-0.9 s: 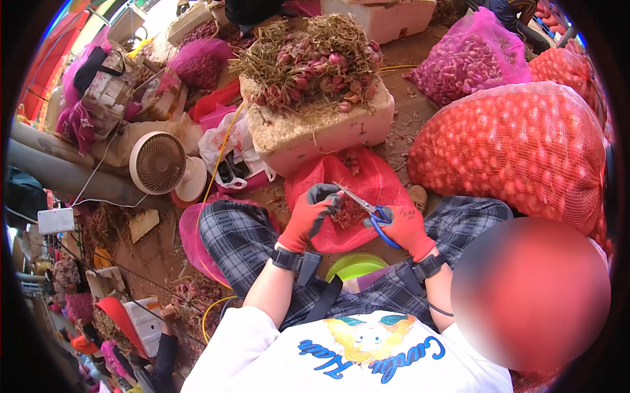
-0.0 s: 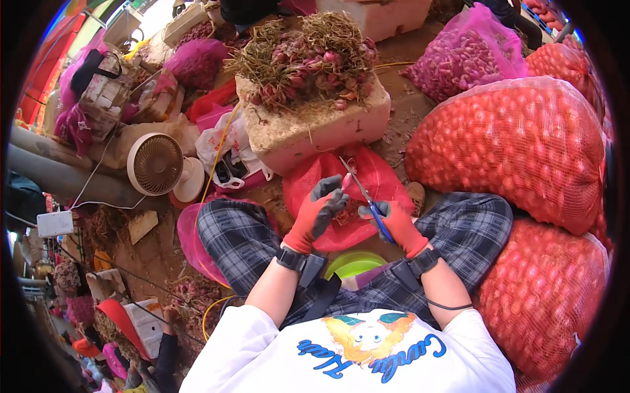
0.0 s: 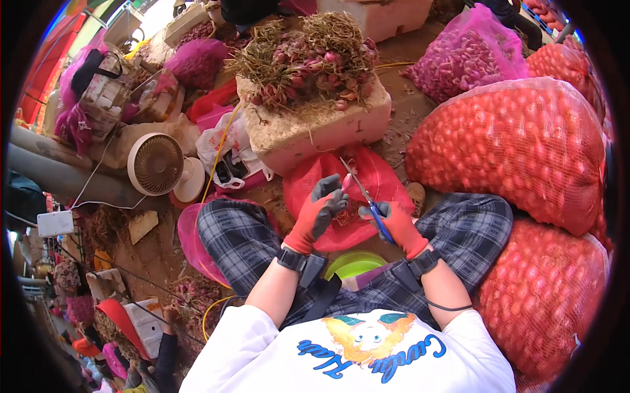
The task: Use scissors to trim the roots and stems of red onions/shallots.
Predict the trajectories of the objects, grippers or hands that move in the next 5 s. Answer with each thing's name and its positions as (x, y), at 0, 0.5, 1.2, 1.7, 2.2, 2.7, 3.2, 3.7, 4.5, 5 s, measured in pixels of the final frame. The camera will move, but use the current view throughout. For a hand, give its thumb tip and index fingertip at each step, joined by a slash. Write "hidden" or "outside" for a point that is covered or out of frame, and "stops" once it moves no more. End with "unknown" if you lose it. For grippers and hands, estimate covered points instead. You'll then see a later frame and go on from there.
blue-handled scissors: (369, 199) (364, 202) (359, 206) (378, 210) (386, 197) (406, 181) (405, 177) (352, 171) (354, 193) (354, 189)
small red shallot: (346, 182) (334, 192) (331, 195) (218, 195) hidden hidden hidden hidden hidden hidden
shallot cluster with dry roots: hidden hidden hidden hidden hidden hidden (329, 166) (341, 185) (345, 205) (341, 203)
left hand: (337, 191)/(340, 181) (328, 183)/(338, 186) (325, 185)/(332, 199) (209, 193)/(225, 191) (188, 204)/(190, 195) (358, 169)/(359, 160) (335, 171)/(334, 164) (332, 175)/(340, 189) (347, 218)/(344, 195) (344, 214)/(344, 202)
right hand: (364, 214)/(365, 217) (361, 215)/(375, 207) (354, 224)/(375, 205) (375, 221)/(393, 214) (380, 209)/(397, 200) (402, 193)/(422, 192) (400, 188)/(419, 188) (351, 183)/(347, 182) (350, 206)/(347, 199) (350, 208)/(347, 203)

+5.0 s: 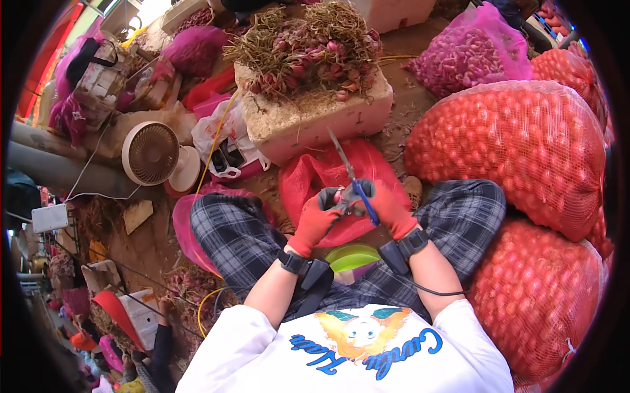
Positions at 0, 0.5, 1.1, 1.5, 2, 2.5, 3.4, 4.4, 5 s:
blue-handled scissors: (354, 182) (367, 185) (367, 190) (361, 179) (371, 174) (353, 201) (362, 200) (371, 186) (364, 182)
shallot cluster with dry roots: (341, 196) (327, 185) (322, 180) (341, 189) (346, 199) (328, 182) (320, 179) (337, 183) (350, 200)
left hand: (342, 206)/(343, 194) (332, 194)/(328, 175) (326, 187)/(320, 166) (341, 191)/(348, 190) (340, 190)/(351, 201) (315, 175)/(326, 182) (307, 174)/(313, 169) (336, 185)/(341, 172) (355, 206)/(355, 191)
right hand: (349, 200)/(346, 196) (360, 202)/(379, 186) (364, 202)/(374, 196) (354, 196)/(352, 188) (361, 188)/(354, 185) (341, 225)/(367, 194) (355, 215)/(372, 202) (362, 203)/(363, 198) (360, 196)/(362, 192)

